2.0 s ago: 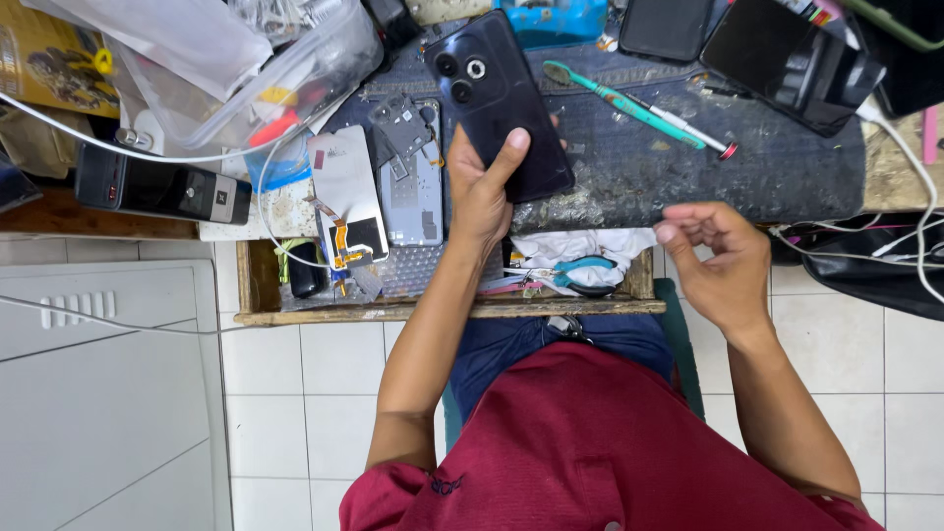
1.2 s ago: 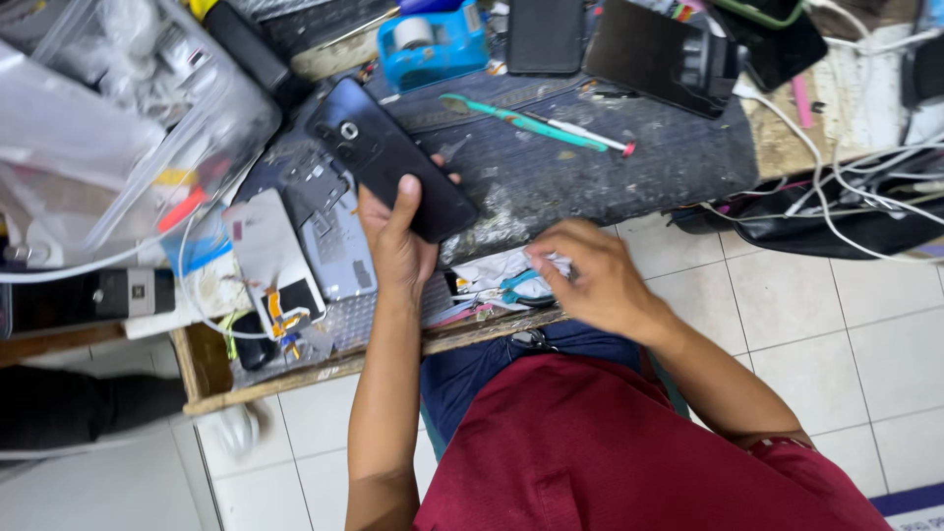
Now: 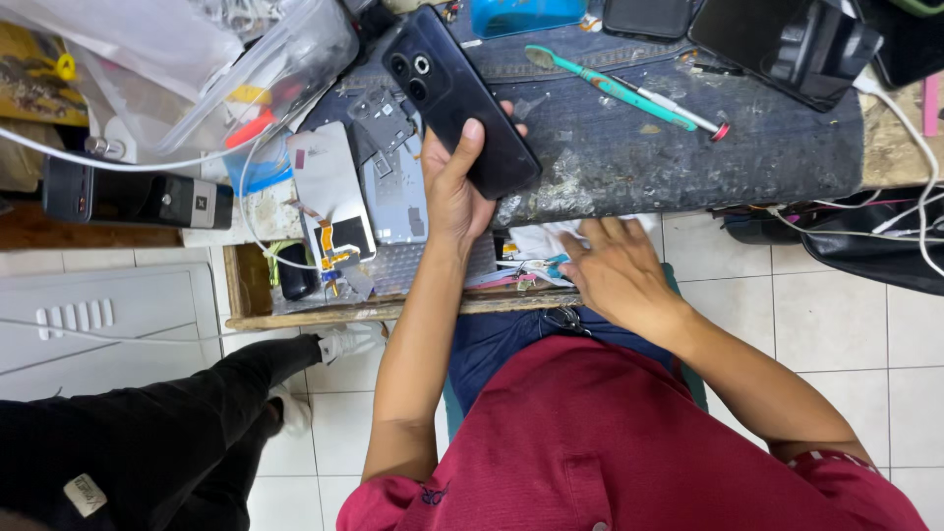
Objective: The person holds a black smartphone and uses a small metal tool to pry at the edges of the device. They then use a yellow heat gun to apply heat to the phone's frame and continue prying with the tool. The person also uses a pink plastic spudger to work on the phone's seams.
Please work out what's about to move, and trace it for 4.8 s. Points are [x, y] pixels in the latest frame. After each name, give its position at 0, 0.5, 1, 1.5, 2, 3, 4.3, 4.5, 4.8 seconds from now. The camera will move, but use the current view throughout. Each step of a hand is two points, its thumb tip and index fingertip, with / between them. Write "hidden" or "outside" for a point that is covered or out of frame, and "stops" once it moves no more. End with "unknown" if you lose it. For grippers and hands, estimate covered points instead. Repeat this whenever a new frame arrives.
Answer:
black smartphone with camera lenses: [460, 103] [465, 105] [470, 119] [468, 123] [455, 140] [421, 304] [411, 299] stops
white cloth: [553, 239] [571, 241] [601, 243] [638, 228] [633, 224] [623, 217] [555, 251] [621, 240] [596, 255]
teal-handled pliers: [549, 267] [549, 267] [557, 266] [540, 262] [519, 258] stops
left hand: [474, 125]/[472, 94] [479, 123]/[479, 89] [480, 126]/[480, 94] [479, 130]/[479, 94] [474, 169]/[473, 134] [435, 323]/[441, 302] [423, 317]/[426, 295] stops
right hand: [565, 268]/[564, 232] [588, 250]/[590, 214] [579, 282]/[563, 251] [588, 251]/[557, 220] [612, 253]/[604, 230] [514, 269]/[519, 232] [598, 258]/[606, 240] [652, 239]/[677, 227] [582, 296]/[598, 278]

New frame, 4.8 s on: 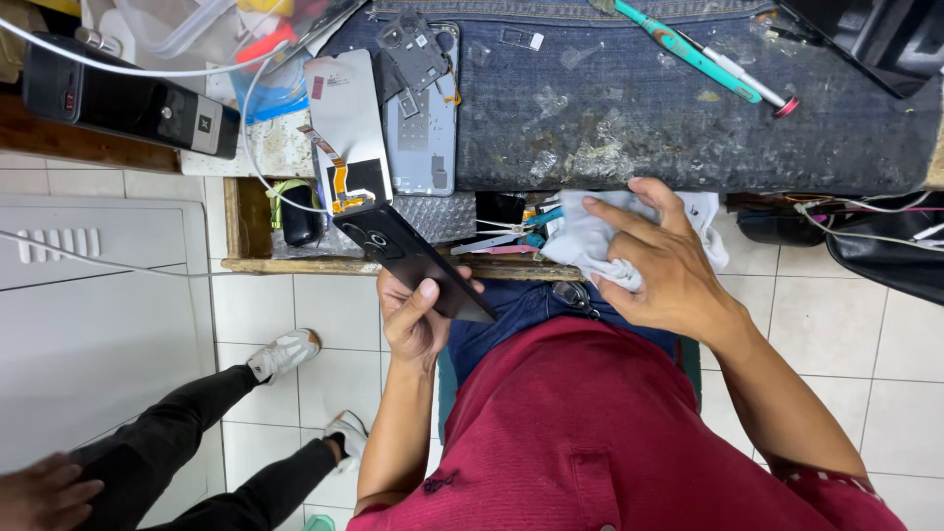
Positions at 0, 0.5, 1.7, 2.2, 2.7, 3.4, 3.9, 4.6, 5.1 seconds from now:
black smartphone with camera lenses: [415, 263] [411, 264] [326, 294] [345, 290] [360, 288] [492, 230] [485, 245] [515, 242] [540, 236]
white cloth: [627, 236] [654, 229] [654, 211] [654, 211] [613, 230] [615, 253] stops
left hand: [429, 285]/[433, 263] [427, 283]/[433, 260] [347, 314]/[351, 279] [363, 308]/[365, 269] [379, 306]/[388, 278] [497, 246]/[494, 223] [491, 260]/[493, 235] [524, 255]/[517, 230] [572, 270]/[494, 162]
right hand: [605, 278]/[626, 261] [574, 255]/[585, 241] [489, 227]/[482, 181] [507, 229]/[508, 188] [628, 255]/[628, 234] [538, 286]/[560, 266] [544, 305]/[556, 276] [575, 256]/[566, 206] [583, 264]/[569, 204]

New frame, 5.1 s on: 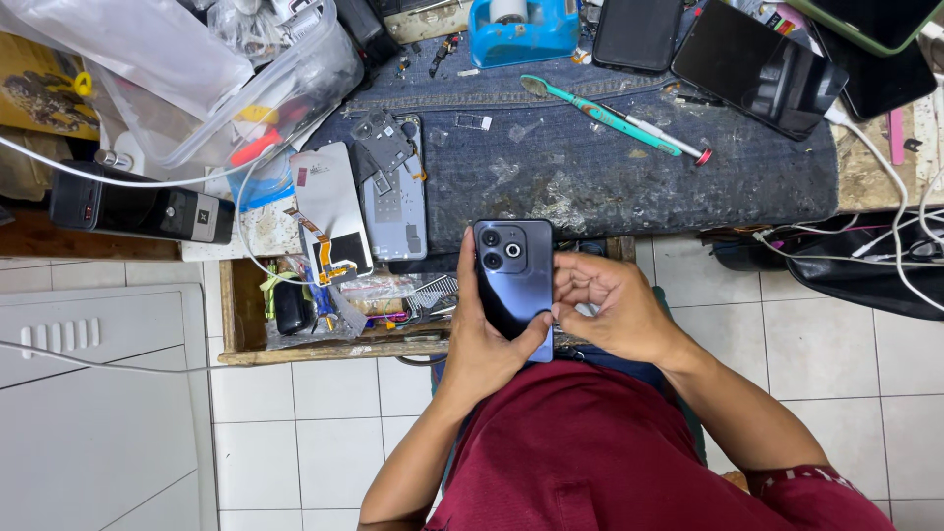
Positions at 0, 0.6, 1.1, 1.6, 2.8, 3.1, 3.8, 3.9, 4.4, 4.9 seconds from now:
black smartphone with camera lenses: [513, 289] [502, 303] [504, 303] [500, 305] [489, 168] stops
small metal pry blade: hidden hidden hidden hidden [594, 163] [585, 166] [580, 210] [584, 210] [553, 171] [554, 171]
flat black phone case: [637, 32] [628, 23] [657, 10] hidden [675, 49] stops
left hand: [545, 317]/[465, 229] [531, 329]/[458, 246] [533, 325]/[461, 243] [530, 329]/[456, 250] [506, 180]/[444, 133] [509, 185]/[448, 140] [510, 187]/[456, 147] [510, 186]/[458, 148] [506, 176]/[456, 143] [511, 178]/[452, 144]
right hand: [556, 311]/[537, 259] [624, 68]/[623, 51] [633, 65]/[635, 46] [605, 26]/[602, 17] [615, 185]/[595, 162] [600, 183]/[589, 164] [598, 198]/[602, 212] [590, 188]/[599, 185] [567, 182]/[568, 173] [571, 181]/[568, 172]

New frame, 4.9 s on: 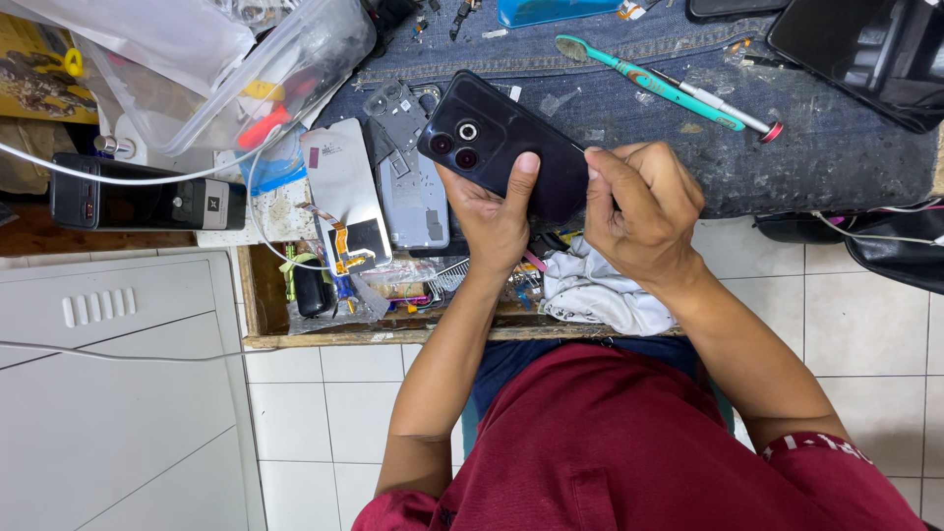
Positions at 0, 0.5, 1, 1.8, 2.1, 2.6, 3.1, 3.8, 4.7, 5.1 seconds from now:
black smartphone with camera lenses: [512, 152] [513, 152] [514, 152] [514, 150] [515, 151] [514, 151] [514, 150] [514, 150] [502, 126] [503, 148]
small metal pry blade: [580, 149] [580, 148] [570, 153] [626, 124] [624, 128] [585, 149] [582, 149] [582, 147] hidden hidden
left hand: [531, 157]/[467, 119] [534, 162]/[471, 126] [534, 159]/[466, 122] [530, 158]/[459, 120] [529, 159]/[460, 122] [532, 157]/[471, 121] [534, 160]/[477, 127] [538, 162]/[468, 124] [571, 117]/[428, 78] [565, 139]/[434, 73]
right hand: [598, 161]/[595, 151] [591, 159]/[589, 144] [586, 166]/[588, 156] [633, 146]/[630, 115] [627, 151]/[627, 125] [595, 159]/[597, 151] [595, 159]/[596, 152] [593, 153]/[596, 147] [616, 173]/[612, 158] [603, 182]/[596, 165]

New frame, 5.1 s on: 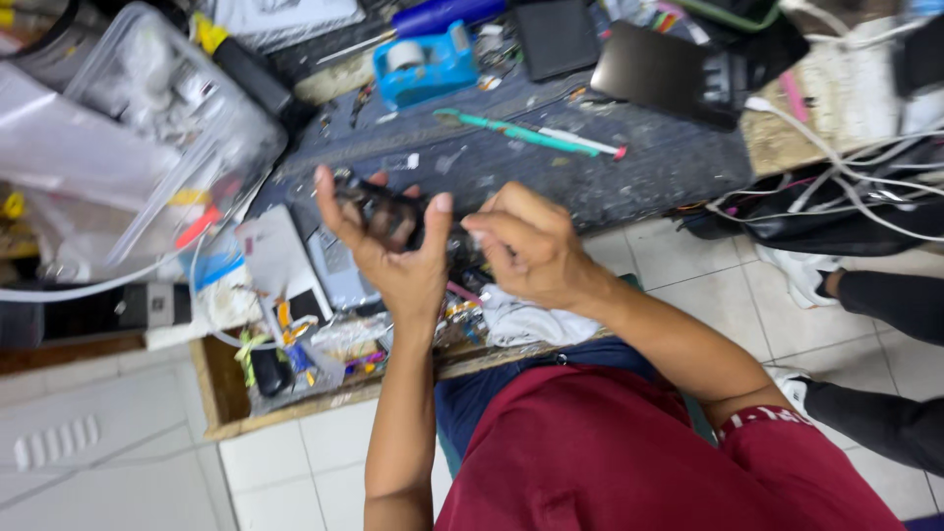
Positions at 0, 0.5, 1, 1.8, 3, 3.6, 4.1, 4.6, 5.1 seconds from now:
left hand: [445, 203]/[322, 176] [437, 237]/[323, 184] [444, 239]/[324, 186] [446, 244]/[324, 187] [431, 238]/[308, 185] [439, 242]/[313, 186] [440, 235]/[311, 174] [437, 237]/[315, 175] [432, 238]/[312, 174]
right hand: [483, 230]/[470, 219] [471, 232]/[461, 226] [470, 236]/[461, 229] [468, 236]/[462, 231] [461, 250]/[455, 241] [465, 243]/[455, 237] [464, 246]/[451, 230] [467, 233]/[456, 230] [459, 251]/[447, 240]

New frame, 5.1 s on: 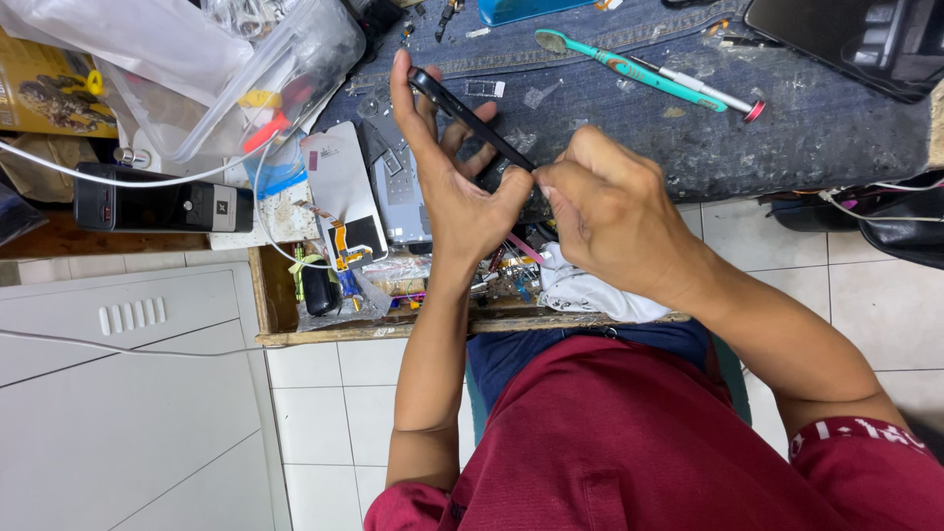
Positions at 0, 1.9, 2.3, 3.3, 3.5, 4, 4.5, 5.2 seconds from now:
black smartphone with camera lenses: [484, 136] [508, 145] [510, 140] [509, 144] [510, 147] stops
black bottle-shaped tool with yellow nozzle: hidden [896, 80] [659, 197] [638, 209] [637, 211] [639, 219] [627, 230] [633, 235]
left hand: [517, 169]/[399, 67] [526, 166]/[409, 100] stops
right hand: [549, 187]/[539, 173] [764, 184]/[805, 118] [650, 221]/[629, 169] [637, 221]/[604, 176] [639, 226]/[603, 178] [644, 238]/[611, 189] [633, 253]/[600, 206] [636, 254]/[616, 207]

